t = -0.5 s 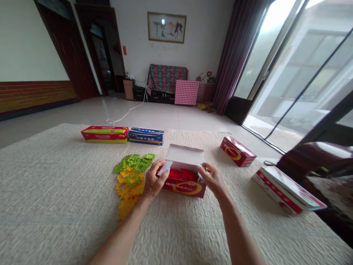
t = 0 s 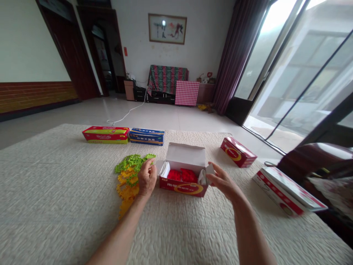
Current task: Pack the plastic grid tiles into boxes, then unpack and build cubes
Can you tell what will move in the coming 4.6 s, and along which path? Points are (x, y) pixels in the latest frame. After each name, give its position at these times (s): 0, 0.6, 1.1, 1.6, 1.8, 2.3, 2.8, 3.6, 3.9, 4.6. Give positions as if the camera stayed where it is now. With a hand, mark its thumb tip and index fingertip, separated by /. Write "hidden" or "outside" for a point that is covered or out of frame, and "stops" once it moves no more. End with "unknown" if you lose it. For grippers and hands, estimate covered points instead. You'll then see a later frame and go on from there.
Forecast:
dark red cardboard box: (184, 177) (184, 178) (182, 178) (161, 156) (152, 153) (143, 142) (144, 136) (148, 134) (159, 140) (187, 181)
bunch of red grid tiles: (182, 176) (182, 176) (182, 176) (158, 163) (148, 159) (139, 158) (143, 168) stops
left hand: (154, 165)/(155, 159) (165, 164)/(164, 158) (163, 170)/(169, 157) (139, 158)/(144, 144) (129, 159)/(130, 147) (122, 149)/(121, 138) (123, 142)/(124, 131) (125, 139)/(127, 128) (136, 143)/(142, 132) (167, 171)/(169, 162)
right hand: (207, 173)/(205, 164) (201, 172)/(204, 181) (207, 180)/(200, 165) (181, 166)/(180, 151) (171, 164)/(172, 151) (162, 153)/(163, 142) (160, 146)/(160, 135) (165, 147)/(167, 136) (177, 154)/(176, 140) (213, 183)/(213, 175)

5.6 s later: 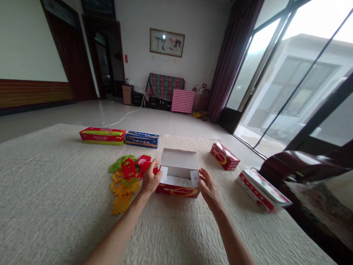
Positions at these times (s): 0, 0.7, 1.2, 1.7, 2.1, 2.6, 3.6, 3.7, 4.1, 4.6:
dark red cardboard box: (178, 180) (178, 182) (177, 181) (178, 180) (177, 180) (179, 181) (179, 180) (178, 180) (181, 176) (181, 150)
left hand: (160, 171)/(158, 160) (155, 165)/(157, 160) (163, 170)/(162, 163) (164, 172)/(165, 167) (164, 173)/(165, 168) (165, 178)/(171, 172) (166, 180)/(169, 173) (167, 182)/(168, 171) (169, 175)/(166, 165) (172, 152)/(174, 144)
right hand: (198, 181)/(200, 169) (196, 182)/(197, 173) (196, 180)/(196, 173) (196, 180)/(196, 174) (196, 181)/(196, 174) (196, 180)/(196, 176) (193, 188)/(195, 176) (194, 189)/(195, 176) (197, 184)/(197, 172) (192, 157)/(193, 155)

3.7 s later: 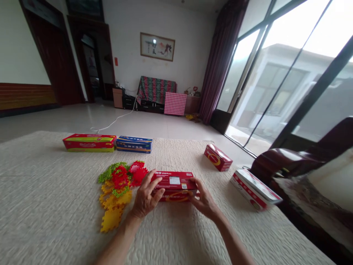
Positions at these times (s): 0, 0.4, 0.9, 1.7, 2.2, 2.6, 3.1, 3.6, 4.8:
dark red cardboard box: (174, 186) (176, 181) (176, 154) (176, 147) stops
bunch of yellow grid tiles: (114, 205) (114, 205) (114, 205) (114, 205) (114, 205) (114, 205) (114, 205) (114, 205) (118, 195)
left hand: (162, 189)/(163, 178) (164, 181)/(161, 170) (167, 156)/(167, 148) (168, 149)/(168, 142) (147, 145)/(150, 140) (120, 154)/(123, 151) (107, 176)/(107, 171) (108, 177)/(109, 172) (120, 202)/(126, 183)
right hand: (190, 194)/(190, 180) (192, 189)/(193, 176) (187, 160)/(188, 158) (184, 161)/(184, 152) (185, 159)/(185, 154) (159, 169)/(160, 164) (145, 178)/(148, 171) (145, 183)/(145, 173) (145, 180)/(148, 172)

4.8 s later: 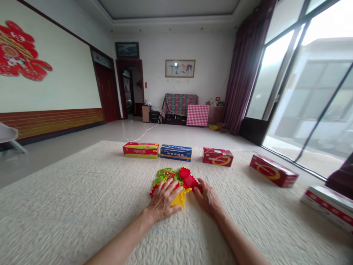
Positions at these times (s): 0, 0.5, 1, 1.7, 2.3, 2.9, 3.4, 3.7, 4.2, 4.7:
long blue cardboard box: (176, 152) (176, 152) (176, 153) (183, 152) (229, 186) (238, 187) (212, 184) stops
bunch of red grid tiles: (184, 183) (175, 179) (169, 187) stops
left hand: (180, 206)/(182, 188) (167, 176)/(164, 169) (169, 154)/(172, 150) (174, 151)/(176, 152) (217, 184)/(220, 184) (225, 182)/(227, 182) (206, 183)/(207, 184) (207, 180)/(205, 184) (195, 181)/(199, 173) (192, 179)/(197, 169)
right hand: (196, 188)/(197, 180) (196, 185)/(197, 178) (193, 161)/(194, 157) (195, 158)/(197, 153) (256, 202)/(260, 192) (264, 202)/(264, 192) (236, 195)/(235, 185) (234, 184)/(235, 177) (235, 189)/(230, 174) (234, 183)/(234, 175)

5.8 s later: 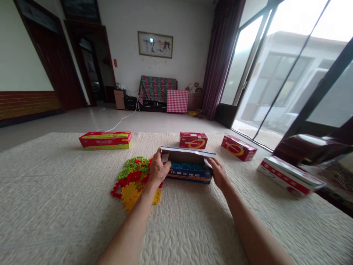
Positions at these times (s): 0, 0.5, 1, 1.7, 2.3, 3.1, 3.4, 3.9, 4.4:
left hand: (168, 160)/(163, 148) (158, 155)/(157, 147) (158, 159)/(164, 156) (165, 157)/(164, 159) (163, 160)/(165, 153) (162, 161)/(168, 148) (162, 162)/(167, 150) (162, 162)/(165, 155) (162, 161)/(166, 155)
right hand: (208, 157)/(204, 156) (204, 164)/(207, 153) (215, 166)/(218, 166) (211, 161)/(213, 165) (213, 167)/(209, 159) (214, 169)/(206, 157) (213, 166)/(205, 155) (211, 168)/(207, 159) (215, 169)/(209, 163)

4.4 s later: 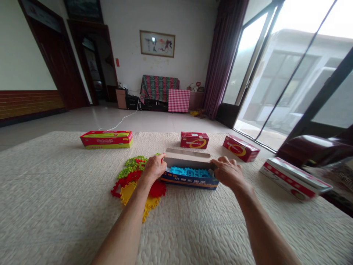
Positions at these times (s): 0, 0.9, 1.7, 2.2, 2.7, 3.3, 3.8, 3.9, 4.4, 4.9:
long blue cardboard box: (189, 172) (164, 151) (159, 147) (156, 134) (151, 137) (144, 135) (140, 135) (141, 137) (141, 139) (144, 142)
bunch of blue grid tiles: (189, 172) (164, 156) (159, 154) (160, 167) (159, 172) stops
left hand: (162, 161)/(166, 155) (139, 150)/(141, 141) (133, 145)/(136, 138) (129, 136)/(132, 129) (124, 136)/(127, 129) (116, 136)/(118, 129) (112, 136)/(115, 129) (113, 136)/(116, 129) (113, 137)/(117, 130) (114, 144)/(118, 135)
right hand: (216, 170)/(210, 164) (190, 154)/(186, 145) (182, 152)/(183, 149) (179, 146)/(181, 144) (173, 146)/(175, 143) (168, 143)/(169, 140) (166, 141)/(166, 139) (164, 141)/(165, 140) (164, 143)/(164, 142) (154, 148)/(158, 149)

